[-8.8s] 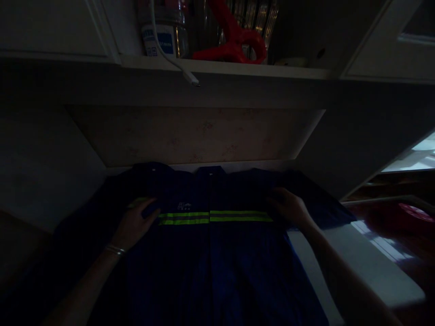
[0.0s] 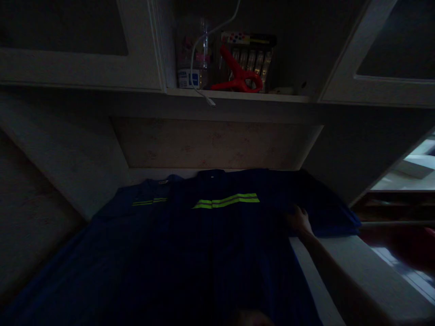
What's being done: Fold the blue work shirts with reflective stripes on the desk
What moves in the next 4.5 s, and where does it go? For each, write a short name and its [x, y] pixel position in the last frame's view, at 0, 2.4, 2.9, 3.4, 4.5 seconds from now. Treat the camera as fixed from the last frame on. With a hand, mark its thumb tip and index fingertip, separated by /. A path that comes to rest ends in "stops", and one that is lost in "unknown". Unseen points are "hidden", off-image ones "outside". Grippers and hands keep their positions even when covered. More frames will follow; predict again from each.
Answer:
dark blue work shirt with wide reflective stripes: [217, 254] [211, 227] [211, 230] [212, 234] [211, 264]
left hand: [268, 314]/[264, 297] [165, 203]/[165, 197] unknown
right hand: [286, 210]/[291, 202] [250, 194]/[247, 187] unknown

